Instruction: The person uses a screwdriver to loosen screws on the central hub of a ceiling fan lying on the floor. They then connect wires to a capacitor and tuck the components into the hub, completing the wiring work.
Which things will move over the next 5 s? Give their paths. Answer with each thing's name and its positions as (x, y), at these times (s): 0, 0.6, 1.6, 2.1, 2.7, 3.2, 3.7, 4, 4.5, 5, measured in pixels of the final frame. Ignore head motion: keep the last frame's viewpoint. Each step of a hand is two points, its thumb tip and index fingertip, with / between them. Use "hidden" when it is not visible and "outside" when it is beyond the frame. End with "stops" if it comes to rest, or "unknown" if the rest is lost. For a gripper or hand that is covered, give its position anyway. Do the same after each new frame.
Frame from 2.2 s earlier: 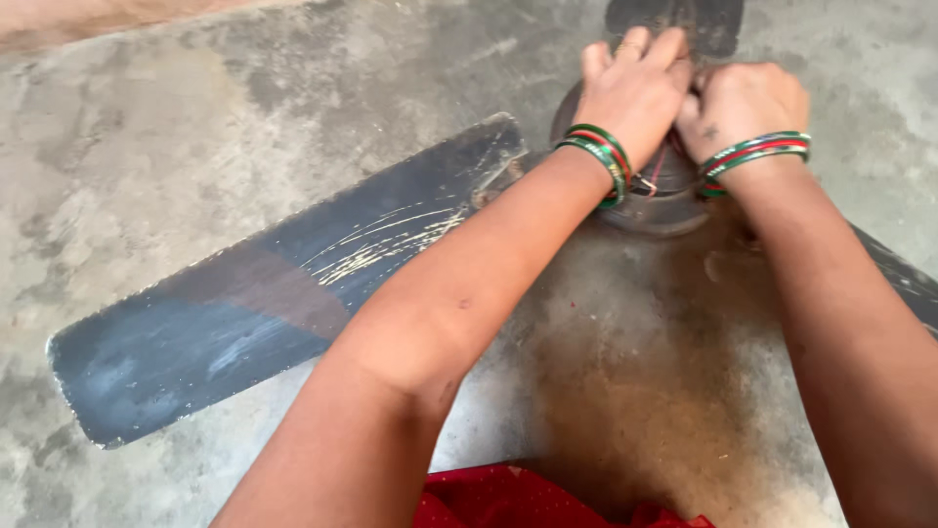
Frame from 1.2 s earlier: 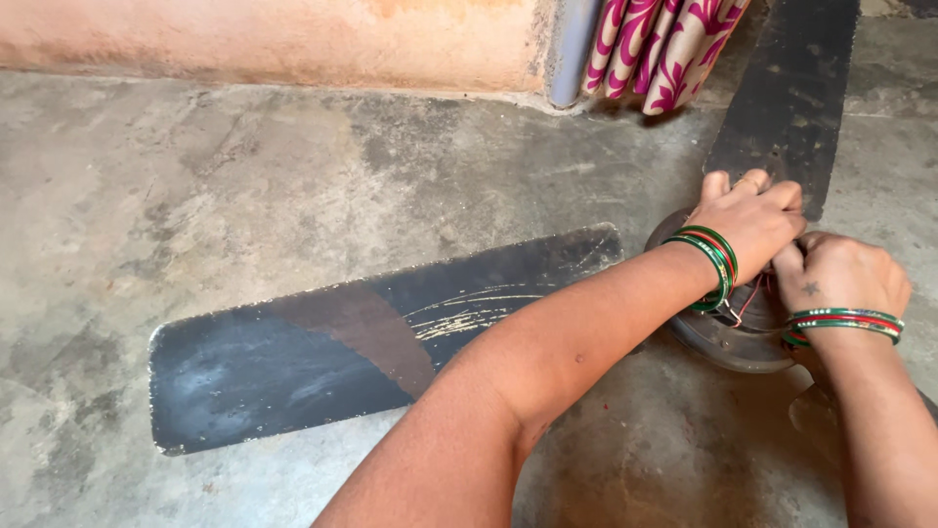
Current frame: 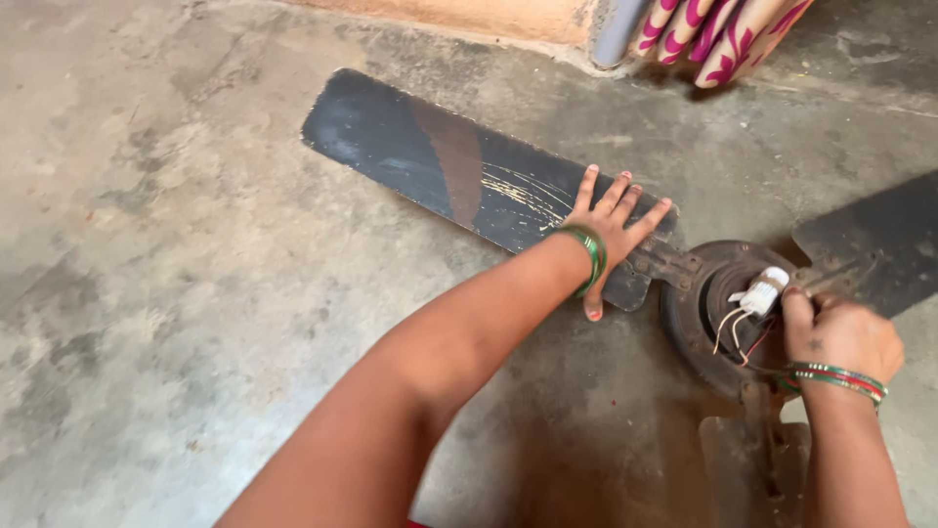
dark three-blade ceiling fan: (740, 315) (757, 349) (757, 335) (731, 323) (718, 313) (718, 286) (704, 305) (714, 298) (711, 298) (725, 294)
left hand: (583, 321)/(666, 206) (642, 241)/(714, 210) (607, 323)/(678, 228) (579, 333)/(642, 225) (791, 289)/(793, 292) (796, 260)/(800, 250) (750, 269)/(769, 249) (753, 265)/(770, 248) (741, 266)/(753, 251) (651, 303)/(658, 239)
right hand: (791, 293)/(807, 318) (803, 347)/(818, 370) (819, 340)/(818, 354) (797, 316)/(795, 329) (781, 285)/(785, 276) (776, 265)/(790, 255) (735, 303)/(741, 297) (741, 306)/(748, 306) (735, 304)/(739, 293) (734, 313)/(790, 320)

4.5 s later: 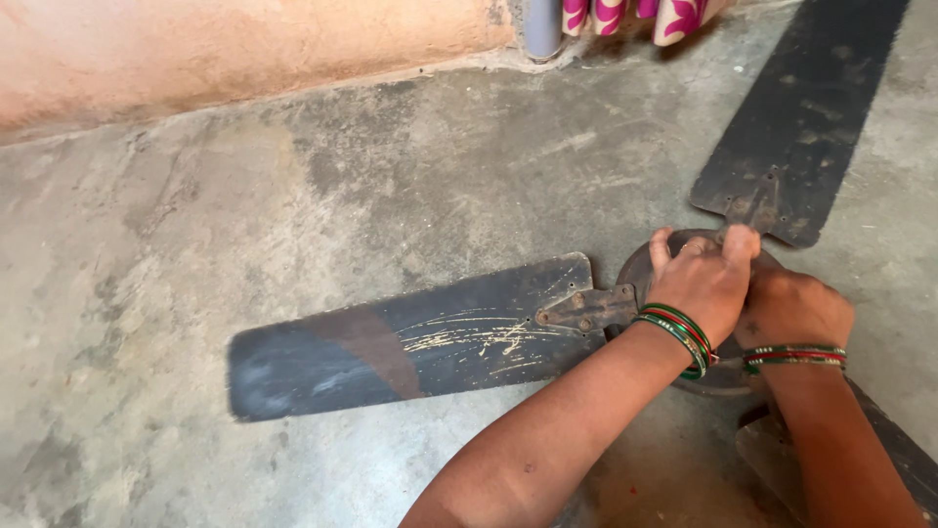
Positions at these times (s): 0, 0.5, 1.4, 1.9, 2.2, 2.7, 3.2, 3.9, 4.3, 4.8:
dark three-blade ceiling fan: (701, 311) (693, 325) (689, 338) (689, 338) (689, 338) (689, 338) (689, 338) (689, 338) (724, 293) (725, 284)
left hand: (732, 267)/(744, 246) (634, 326)/(627, 256) (663, 408)/(703, 336) (761, 365)/(707, 275) (652, 280)/(686, 263) (603, 377)/(600, 305) (580, 334)/(587, 265) (562, 373)/(523, 295) (548, 345)/(548, 305) (551, 317)/(554, 281)
right hand: (749, 297)/(753, 282) (736, 320)/(809, 315) (706, 425)/(762, 347) (819, 400)/(891, 331) outside/(894, 330) (725, 432)/(817, 343) (672, 376)/(736, 291) (615, 368)/(659, 291) (785, 391)/(833, 332) (824, 413)/(829, 342)

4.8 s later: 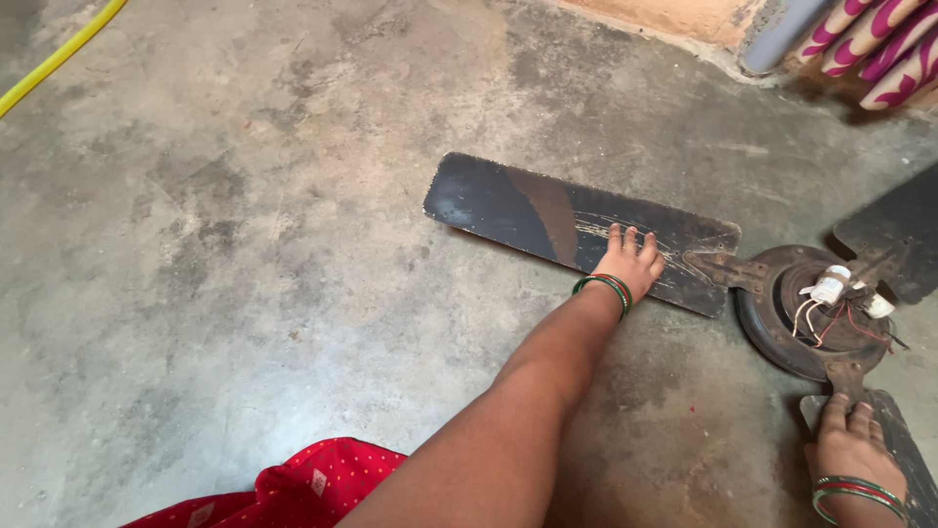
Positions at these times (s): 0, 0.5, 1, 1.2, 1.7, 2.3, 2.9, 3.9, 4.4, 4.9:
dark three-blade ceiling fan: (811, 311) (802, 310) (775, 305) (776, 301) (787, 310) (799, 307) (791, 307) (760, 306) (756, 308) (790, 295)
left hand: (645, 276)/(661, 250) (751, 390)/(782, 374) (710, 381)/(750, 345) (714, 380)/(750, 340) (681, 337)/(707, 323) (658, 287)/(674, 257) (686, 337)/(713, 235) (723, 346)/(809, 275) (718, 342)/(804, 276) (731, 306)/(804, 223)
right hand: (811, 444)/(845, 395) (814, 426)/(834, 392) (807, 459)/(830, 427) (813, 460)/(833, 425) (754, 419)/(805, 360) (722, 321)/(713, 280) (739, 315)/(750, 285) (837, 260)/(853, 294) (823, 261)/(814, 293) (866, 259)/outside

